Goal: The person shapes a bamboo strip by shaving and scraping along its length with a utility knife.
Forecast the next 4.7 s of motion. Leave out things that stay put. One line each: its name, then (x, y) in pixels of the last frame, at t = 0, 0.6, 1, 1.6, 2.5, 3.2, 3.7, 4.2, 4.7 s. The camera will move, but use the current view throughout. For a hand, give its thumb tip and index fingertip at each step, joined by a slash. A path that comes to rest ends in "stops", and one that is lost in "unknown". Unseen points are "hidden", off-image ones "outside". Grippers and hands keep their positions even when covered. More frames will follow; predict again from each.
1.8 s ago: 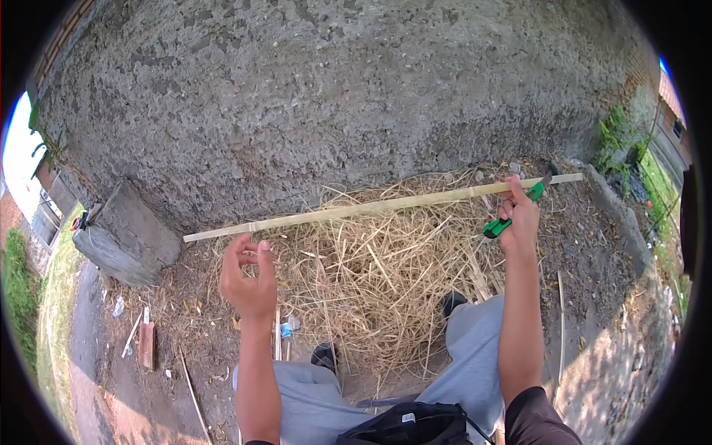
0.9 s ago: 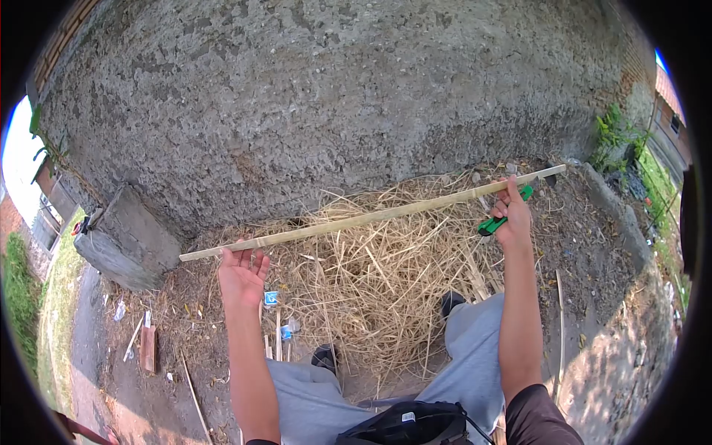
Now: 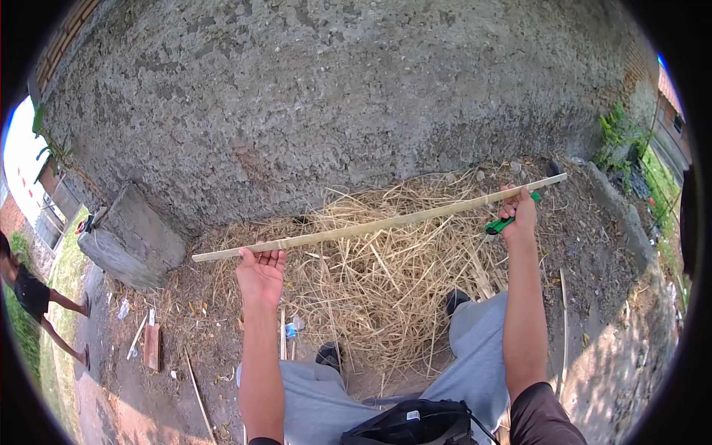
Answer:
long bamboo strip: (382, 224) (395, 219) (429, 222) (411, 231) (396, 241) (411, 201) (431, 212) (452, 214) (436, 193)
green utility knife: (514, 214) (521, 208) (528, 211) (527, 215) (524, 217) (491, 213) (435, 242) (455, 234) (447, 230)
left hand: (238, 246)/(259, 243) (257, 243)/(273, 254) (259, 251)/(247, 236) (303, 258)/(290, 243) (323, 269)/(311, 259) (342, 270)/(336, 268) (375, 280)/(379, 292) (361, 282)/(347, 256) (362, 284)/(361, 284)
right hand: (525, 186)/(511, 187) (534, 180)/(525, 185) (543, 183)/(534, 189) (543, 187)/(534, 195) (538, 188)/(528, 195) (488, 181)/(481, 195) (401, 240)/(404, 243) (425, 222)/(424, 227) (421, 225)/(420, 221)

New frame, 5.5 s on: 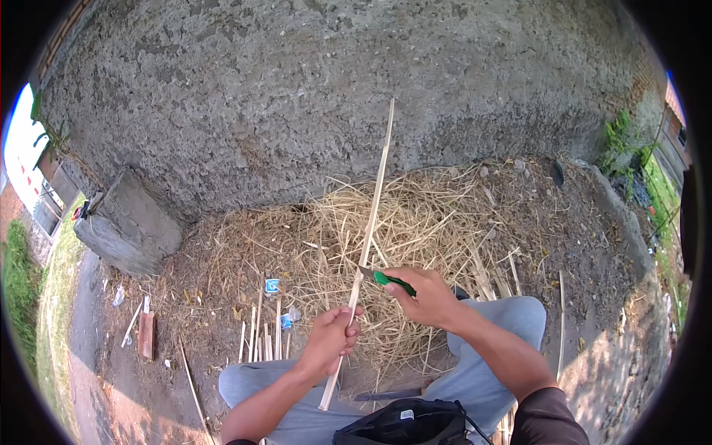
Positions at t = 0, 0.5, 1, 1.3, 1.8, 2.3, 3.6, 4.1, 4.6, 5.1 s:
long bamboo strip: (368, 237) (380, 217) (388, 218) (388, 225) (404, 251) (412, 253) (395, 216) (401, 235) (389, 243) (395, 260)
green utility knife: (394, 283) (394, 288) (395, 291) (397, 288) (435, 233) (450, 227) (424, 274) (404, 293) (398, 297) (417, 259)
left hand: (349, 309)/(361, 315) (348, 308)/(353, 315) (363, 314)/(356, 326) (359, 311)/(357, 323) (366, 331)/(361, 343) (360, 347)/(350, 355) (363, 300)/(377, 307) (365, 308)/(372, 326) (364, 313)/(369, 331) (369, 327)/(374, 345)
right hand: (391, 285)/(386, 271) (386, 292)/(391, 286) (386, 294)/(391, 290) (389, 293)/(394, 285) (427, 232)/(434, 231) (442, 223)/(448, 224) (414, 274)/(418, 273) (396, 296)/(401, 290) (388, 304)/(392, 297) (411, 257)/(417, 255)

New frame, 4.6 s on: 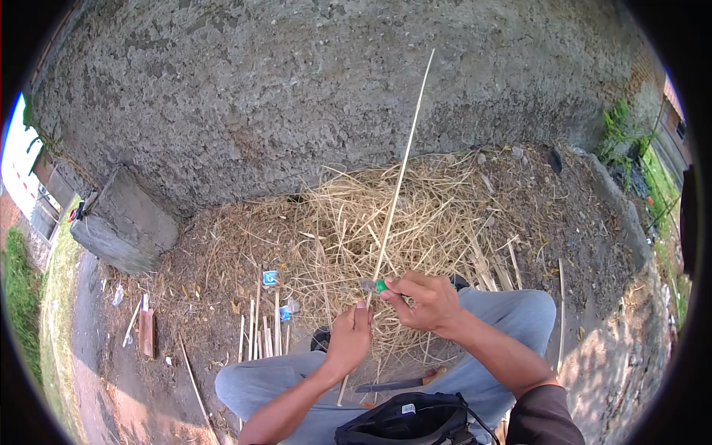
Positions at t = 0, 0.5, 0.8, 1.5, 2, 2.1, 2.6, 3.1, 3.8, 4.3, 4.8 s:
long bamboo strip: (387, 231) (394, 249) (417, 240) (395, 208) (385, 229) (379, 229) (373, 287) (370, 303) (372, 299) (380, 276) (369, 274)
green utility knife: (397, 288) (417, 248) (477, 202) (394, 282) (409, 256) (404, 260) (451, 211) (459, 223) (422, 250) (422, 242) (414, 273)
left hand: (363, 304)/(369, 323) (369, 319)/(374, 338) (356, 333)/(358, 353) (363, 300)/(353, 318) (357, 315)/(345, 325) (346, 325)/(334, 337) (297, 412)/(294, 408) (279, 437)/(279, 428) (307, 411)/(283, 393) (385, 291)/(369, 315) (372, 320)/(356, 333)
right hand: (388, 295)/(392, 288) (410, 246)/(416, 244) (477, 193)/(476, 199) (385, 287)/(391, 281) (390, 262)/(394, 255) (390, 258)/(393, 250) (445, 208)/(449, 212) (464, 196)/(455, 211) (429, 222)/(419, 232) (417, 236)/(406, 240) (398, 283)/(401, 266)

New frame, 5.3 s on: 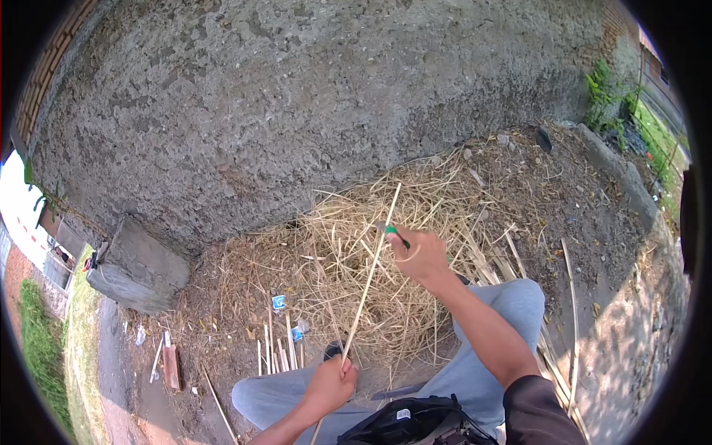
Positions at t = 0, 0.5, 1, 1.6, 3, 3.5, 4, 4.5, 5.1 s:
long bamboo strip: (358, 315) (346, 324) (330, 318) (341, 325) (337, 309) (337, 319) (354, 341) (326, 340) (333, 310)
green utility knife: (398, 237) (426, 242) (361, 318) (391, 256) (371, 313) (375, 289) (407, 234) (417, 239) (365, 310)
left hand: (353, 365)/(341, 373) (325, 385)/(318, 383) (324, 355)/(323, 362) (329, 365)/(322, 373) (326, 348)/(331, 365) (329, 357)/(335, 375) (330, 384)/(331, 398) (296, 400)/(301, 408) (333, 344)/(324, 344)
right hand: (391, 239)/(394, 234) (425, 218)/(410, 228) (355, 320)/(353, 307) (385, 257)/(391, 253) (354, 326)/(354, 311) (357, 298)/(358, 285) (397, 239)/(400, 238) (404, 233)/(409, 244) (360, 311)/(359, 299)

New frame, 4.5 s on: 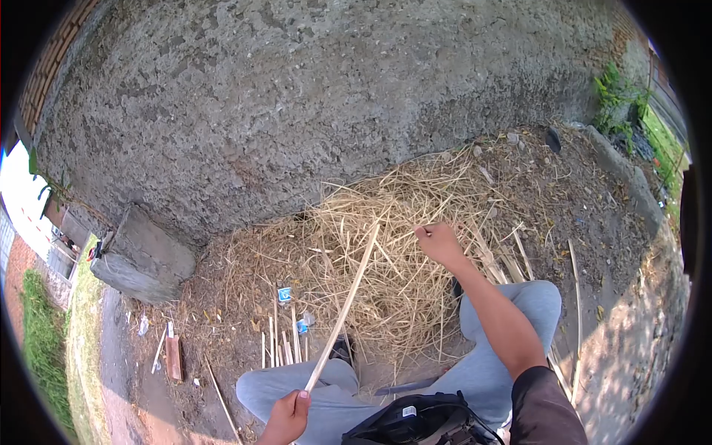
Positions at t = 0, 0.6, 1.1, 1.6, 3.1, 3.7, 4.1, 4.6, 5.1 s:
long bamboo strip: (335, 334) (344, 303) (354, 293) (352, 300) (346, 308) (357, 289) (353, 287) (346, 288) (340, 288)
green utility knife: (428, 234) (377, 303) (378, 302) (384, 294) (425, 219) (385, 288) (379, 295) (386, 286) (378, 284)
left hand: (303, 394)/(307, 402) (343, 338)/(334, 337) (344, 320)/(352, 339) (343, 335)/(344, 348) (317, 359)/(310, 355) (344, 319)/(349, 345) (344, 319)/(348, 344) (345, 321)/(344, 339) (343, 318)/(341, 335)
right hand: (416, 227)/(420, 238) (372, 304)/(371, 292) (372, 307)/(370, 293) (370, 303)/(371, 289) (419, 222)/(418, 216) (378, 293)/(378, 279) (371, 301)/(373, 288) (365, 297)/(368, 284) (360, 293)/(363, 278)

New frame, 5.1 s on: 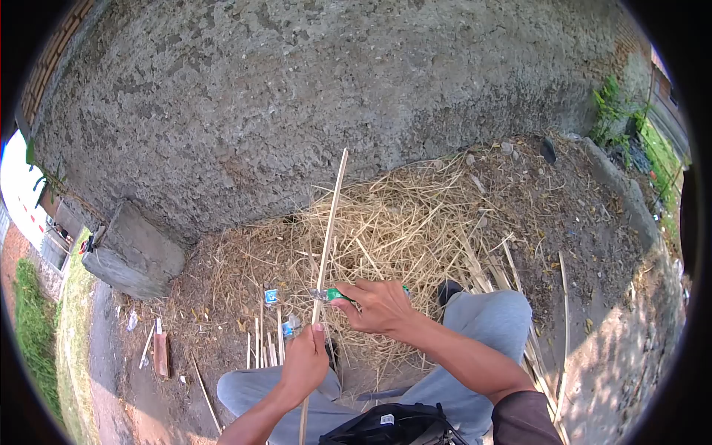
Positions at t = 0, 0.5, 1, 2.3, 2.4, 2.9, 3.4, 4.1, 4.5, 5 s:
long bamboo strip: (318, 296) (315, 299) (323, 303) (330, 341) (341, 356) (296, 332) (324, 327) (336, 321) (329, 307) (319, 310)
green utility knife: (355, 294) (353, 294) (356, 269) (387, 249) (418, 240) (394, 237) (407, 227) (421, 231) (415, 229) (411, 232)
left hand: (320, 326)/(318, 342) (318, 326)/(314, 338) (322, 330)/(318, 344) (306, 408)/(305, 413) (294, 427)/(293, 430) (276, 384)/(274, 392) (295, 375)/(301, 396) (302, 363)/(307, 374) (301, 352)/(307, 362) (296, 340)/(303, 352)
right hand: (337, 302)/(340, 288) (335, 300)/(337, 285) (346, 271)/(346, 259) (380, 247)/(385, 248) (411, 241)/(418, 248) (388, 241)/(401, 248) (388, 228)/(389, 231) (405, 210)/(407, 222) (404, 210)/(398, 210) (410, 216)/(401, 207)

